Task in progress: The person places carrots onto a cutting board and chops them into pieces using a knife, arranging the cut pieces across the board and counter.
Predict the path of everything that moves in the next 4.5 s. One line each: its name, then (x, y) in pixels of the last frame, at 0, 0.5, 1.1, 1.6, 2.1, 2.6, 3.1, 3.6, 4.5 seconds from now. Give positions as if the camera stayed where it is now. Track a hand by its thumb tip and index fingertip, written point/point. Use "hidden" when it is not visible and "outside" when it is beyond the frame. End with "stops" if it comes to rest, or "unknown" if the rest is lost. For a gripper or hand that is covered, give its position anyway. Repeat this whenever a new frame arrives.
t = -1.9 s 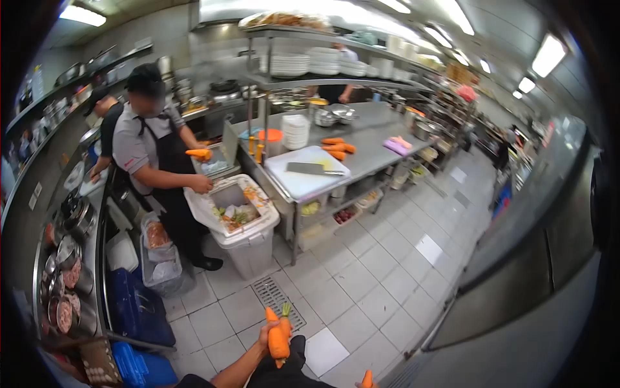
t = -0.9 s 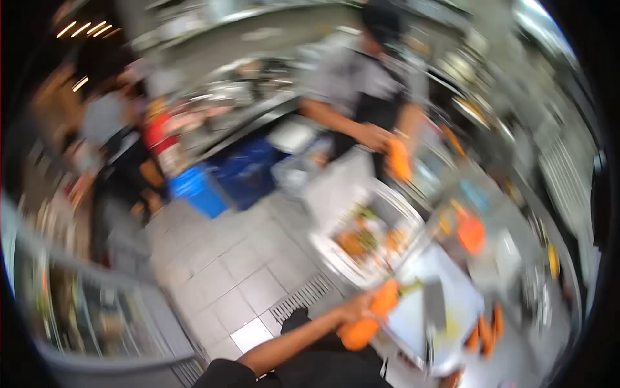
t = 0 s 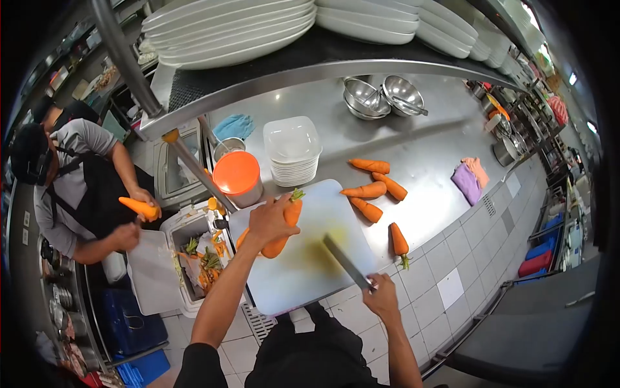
steel cleaver: (347, 262) (341, 274) (358, 241) (352, 236) stops
large stemless carrot: (274, 244) (298, 225) (321, 218) (320, 224) stops
thick peeled carrot: (140, 208) (140, 208) (140, 208) (140, 208) (140, 208) (140, 208) (140, 208) (140, 208) (329, 258)
left hand: (297, 231)/(289, 195) (298, 239)/(285, 216) (307, 234)/(303, 219) (277, 274)/(282, 269) (279, 269)/(280, 266) (275, 270)/(275, 267) (276, 271)/(275, 268) (274, 272)/(274, 269) (320, 266)/(317, 250)
right hand: (367, 288)/(369, 280) (345, 297)/(350, 293) (360, 265)/(365, 260) (356, 270)/(360, 256) (353, 268)/(358, 259) (354, 268)/(356, 254) (358, 264)/(362, 252) (358, 264)/(366, 246) (359, 262)/(362, 255)

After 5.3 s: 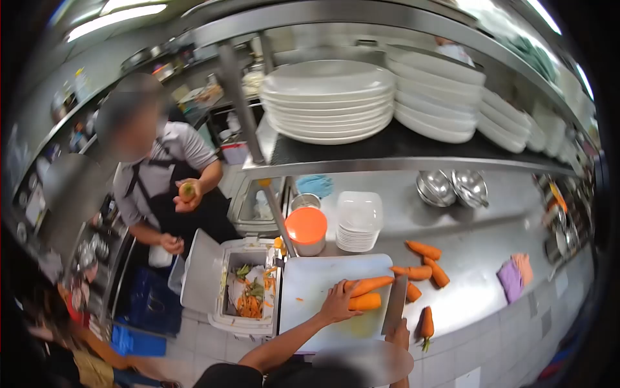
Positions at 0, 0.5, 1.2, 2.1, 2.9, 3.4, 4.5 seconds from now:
steel cleaver: (395, 307) (395, 333) (386, 312) (388, 288) (394, 292) (404, 307) (331, 306)
large stemless carrot: (368, 285) (381, 273) (324, 294) (336, 289) (336, 289) (367, 284) (383, 280)
short carrot with leafy top: (426, 323) (426, 323) (426, 323) (444, 324) (321, 281) (350, 285) (325, 301)
thick peeled carrot: (363, 303) (383, 307) (420, 321) stops
left hand: (362, 312)/(358, 278) (383, 291)/(372, 276) (326, 299)/(322, 283) (440, 329)/(452, 326) (331, 288)/(320, 271) (356, 291)/(345, 279) (323, 305)/(324, 299)
right hand: (391, 332)/(400, 320) (392, 359)/(401, 349) (382, 336)/(388, 331) (382, 307)/(389, 302) (392, 312)/(401, 305) (400, 327)/(407, 324) (339, 344)/(341, 332)

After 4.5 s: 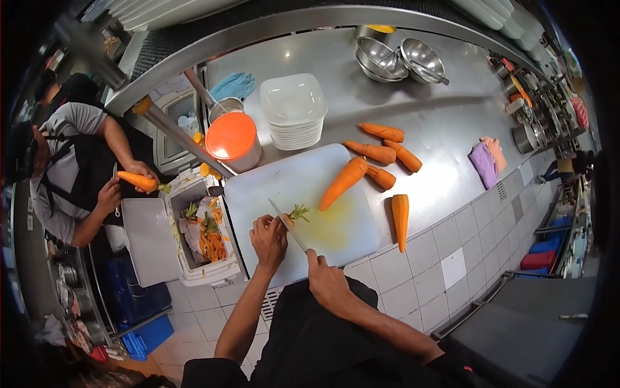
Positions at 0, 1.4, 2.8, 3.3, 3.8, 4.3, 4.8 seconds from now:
steel cleaver: (291, 228) (348, 208) (441, 216) (341, 219) (298, 215) (292, 209) (327, 214)
large stemless carrot: (344, 181) (344, 181) (390, 152) (281, 223) (278, 223) (278, 222) (257, 248)
short carrot with leafy top: (282, 223) (273, 232) (364, 137) (347, 117) stops
left hand: (281, 227)/(280, 219) (317, 225)/(313, 215) (379, 155)/(365, 129) (281, 238)/(267, 217) (279, 239)/(267, 217) (278, 239)/(267, 217) (264, 231)/(236, 216)
right hand: (316, 272)/(314, 257) (361, 247)/(367, 234) (439, 243)/(443, 240) (362, 252)/(367, 243) (330, 255)/(327, 244) (320, 247)/(316, 232) (343, 245)/(346, 230)

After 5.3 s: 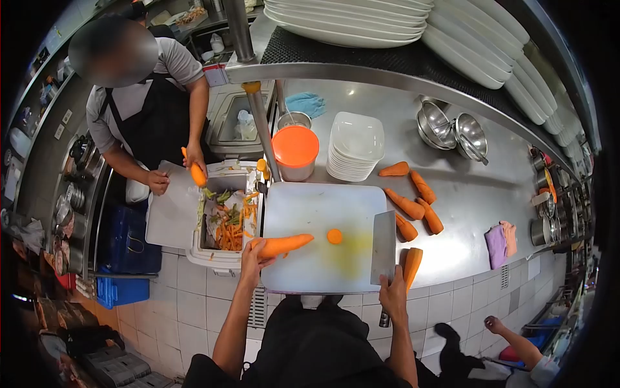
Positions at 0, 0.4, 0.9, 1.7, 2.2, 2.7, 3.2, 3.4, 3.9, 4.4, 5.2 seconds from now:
steel cleaver: (384, 252) (429, 260) (433, 275) (410, 260) (397, 260) (389, 263) (348, 240) (347, 238) (345, 231) (340, 222) (403, 290)
long slender carrot with green stem: (195, 169) (195, 169) (195, 169) (195, 169) (195, 169) (344, 240) (328, 238) (328, 237) (326, 234) (325, 233) (373, 207)
large stemless carrot: (282, 245) (347, 240) (395, 210) stops
round carrot end slice: (334, 236) hidden hidden (333, 259) hidden hidden hidden hidden hidden hidden hidden
green carrot stem piece: hidden hidden hidden hidden hidden hidden hidden hidden hidden (353, 229) (339, 231)
left hand: (263, 241)/(263, 240) (339, 227)/(331, 220) (373, 240)/(372, 218) (332, 265)/(336, 257) (213, 233)/(203, 225) (346, 248)/(345, 230) (327, 247)/(324, 230) (327, 248)/(324, 230) (325, 243)/(323, 226) (325, 240)/(322, 223) (380, 216)/(368, 204)
right hand: (382, 276)/(390, 270) (417, 282)/(422, 283) (418, 295)/(422, 297) (399, 286)/(405, 283) (390, 285)/(398, 278) (385, 292)/(392, 286) (356, 278)/(358, 273) (357, 279)/(357, 271) (353, 270)/(355, 259) (346, 258)/(350, 243) (395, 319)/(403, 313)

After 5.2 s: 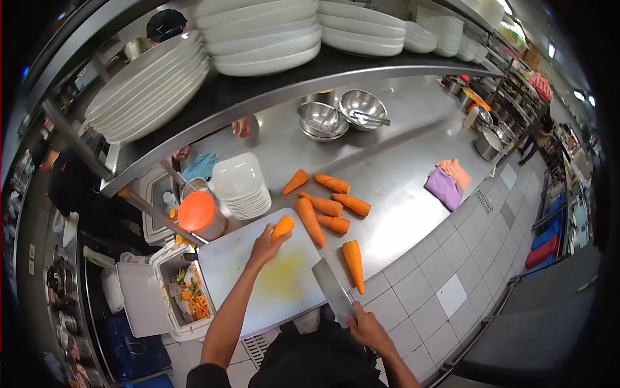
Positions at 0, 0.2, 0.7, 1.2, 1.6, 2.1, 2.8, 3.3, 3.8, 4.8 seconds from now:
steel cleaver: (333, 290) (332, 290) (308, 266) (249, 271) (273, 253) (209, 305) (260, 267) stops
long slender carrot with green stem: (281, 229) (284, 209) (292, 200) stops
tapered unpeeled carrot: (325, 206) (325, 206) (325, 206) (325, 206) (325, 206) (325, 206) (325, 206) (325, 206) (319, 196) (177, 319)
left hand: (288, 234)/(276, 228) (295, 209)/(284, 214) (257, 282)/(254, 271) (168, 298)/(159, 294) (257, 306)/(257, 291) (136, 300)/(130, 293) (215, 282)/(215, 276) (285, 260)/(290, 244) (197, 293)/(196, 289) (173, 311)/(180, 316)
right hand: (348, 318)/(355, 309) (347, 318)/(353, 309) (331, 290)/(330, 279) (271, 284)/(257, 276) (280, 277)/(278, 266) (234, 332)/(225, 317) (262, 292)/(261, 284) (301, 261)/(279, 256) (319, 206)/(324, 192) (138, 292)/(140, 289)

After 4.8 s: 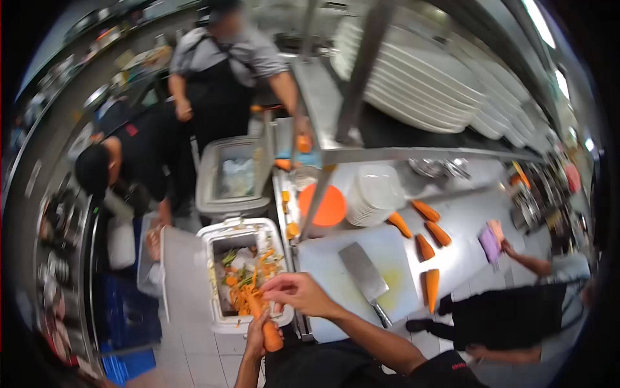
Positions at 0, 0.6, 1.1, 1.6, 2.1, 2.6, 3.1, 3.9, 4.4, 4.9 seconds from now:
steel cleaver: (365, 275) (365, 275) (365, 275) (365, 275) (365, 275) (363, 275) (386, 264) (377, 263) (378, 260) (379, 266)
thick peeled carrot: (431, 288) (431, 288) (433, 280) (417, 284) (382, 280) (310, 304) (348, 286) (342, 288) (348, 287) (343, 288)
tapered unpeeled carrot: (264, 320) (327, 294) (423, 236) (416, 238) (412, 232) stops
left hand: (264, 311)/(269, 317) (331, 294)/(328, 287) (419, 246)/(421, 230) (410, 242)/(418, 233) (401, 273)/(397, 277) (322, 308)/(307, 298) (354, 297)/(345, 280) (344, 313)/(334, 306) (351, 294)/(343, 285) (329, 304)/(328, 303)
right hand: (267, 296)/(262, 289) (393, 296)/(392, 298) (437, 282)/(451, 273) (420, 277)/(433, 266) (407, 272)/(404, 270) (373, 318)/(383, 302) (408, 293)/(412, 278) (397, 281)/(397, 275) (397, 285)/(396, 275) (393, 294)/(394, 281)

